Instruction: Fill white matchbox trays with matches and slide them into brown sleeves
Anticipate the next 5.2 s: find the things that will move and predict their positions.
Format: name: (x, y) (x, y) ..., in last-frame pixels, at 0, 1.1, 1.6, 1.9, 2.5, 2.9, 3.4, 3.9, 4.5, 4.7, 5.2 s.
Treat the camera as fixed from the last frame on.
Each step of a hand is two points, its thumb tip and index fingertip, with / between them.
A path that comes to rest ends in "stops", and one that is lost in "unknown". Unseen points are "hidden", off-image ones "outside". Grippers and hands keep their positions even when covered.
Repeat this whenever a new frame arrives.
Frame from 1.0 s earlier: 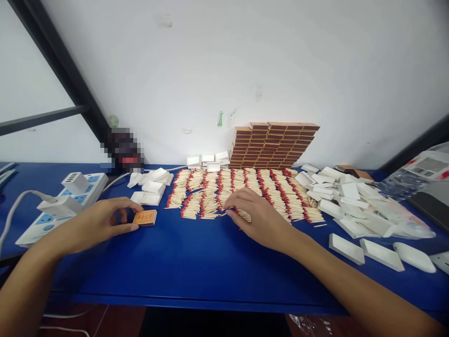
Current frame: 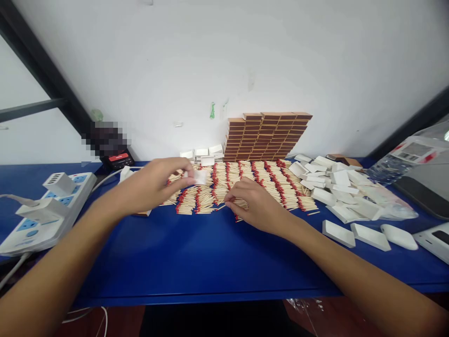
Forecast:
white matchbox tray: (199, 176) (213, 223) (213, 222) (214, 221) (214, 221) (213, 218) stops
small bunch of red-tipped matches: hidden hidden hidden hidden (219, 207) (213, 218) stops
left hand: (193, 179)/(190, 181) (217, 239)/(213, 221) (210, 230)/(204, 220) (211, 231)/(205, 219) (210, 232)/(205, 219) (210, 226)/(200, 217) (211, 227)/(201, 219) (209, 227)/(206, 217) (210, 228)/(207, 217) (210, 228)/(208, 217) (209, 226)/(204, 217)
right hand: (228, 202)/(227, 206) (223, 201)/(224, 206) (221, 203)/(225, 208) (221, 204)/(223, 208) (221, 203)/(224, 207) (216, 214)/(218, 217) (218, 216)/(220, 218) (223, 201)/(223, 206) (224, 201)/(224, 205) (223, 201)/(224, 206) (220, 202)/(222, 206)

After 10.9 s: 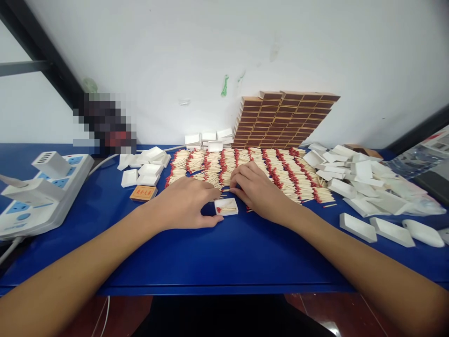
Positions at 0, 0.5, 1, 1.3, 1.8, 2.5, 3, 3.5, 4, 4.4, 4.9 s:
right hand: (233, 186)/(232, 192) (228, 199)/(227, 204) (237, 186)/(232, 186) (234, 186)/(229, 189) (234, 185)/(233, 189) (235, 184)/(236, 188) (235, 189)/(238, 196) (234, 191)/(237, 197) (231, 201)/(233, 204) (237, 189)/(235, 191) (235, 188)/(234, 190)

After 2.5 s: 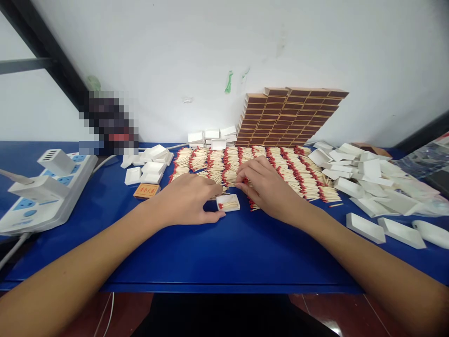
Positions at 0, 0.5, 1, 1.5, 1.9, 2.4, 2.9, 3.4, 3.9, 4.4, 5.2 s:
left hand: (222, 211)/(216, 200) (222, 212)/(217, 200) (223, 214)/(219, 203) (223, 212)/(215, 202) (223, 213)/(218, 202) (222, 214)/(218, 203) (223, 213)/(218, 202) (223, 213)/(218, 202) (223, 213)/(218, 202) (223, 214)/(220, 202) (226, 189)/(223, 190)
right hand: (238, 183)/(239, 187) (238, 188)/(241, 194) (237, 189)/(240, 195) (234, 199)/(236, 202) (240, 188)/(238, 190) (238, 187)/(237, 188) (238, 186)/(237, 191) (238, 186)/(238, 192) (240, 183)/(240, 189) (242, 181)/(242, 188) (236, 184)/(238, 189)

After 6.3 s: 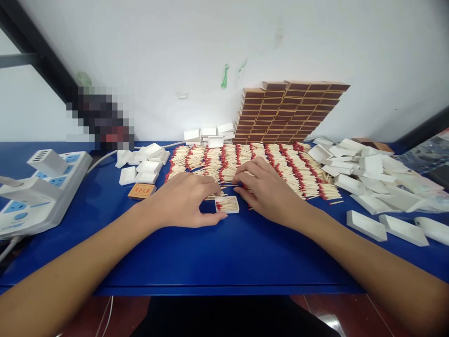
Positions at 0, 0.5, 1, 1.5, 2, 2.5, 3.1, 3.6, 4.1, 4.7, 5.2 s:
right hand: (238, 186)/(235, 186) (234, 184)/(231, 185) (233, 182)/(234, 189) (231, 191)/(232, 197) (229, 198)/(227, 202) (230, 195)/(229, 200) (227, 205)/(231, 205) (227, 206)/(230, 204) (235, 187)/(233, 187) stops

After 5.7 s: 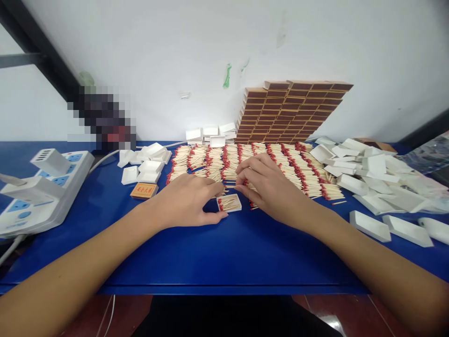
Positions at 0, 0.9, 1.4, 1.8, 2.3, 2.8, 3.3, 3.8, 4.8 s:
right hand: (238, 185)/(239, 191) (239, 183)/(235, 183) (235, 183)/(237, 186) (236, 183)/(238, 188) (234, 196)/(237, 198) (233, 200)/(236, 205) (238, 181)/(231, 183) (234, 181)/(235, 187) (233, 182)/(236, 187)

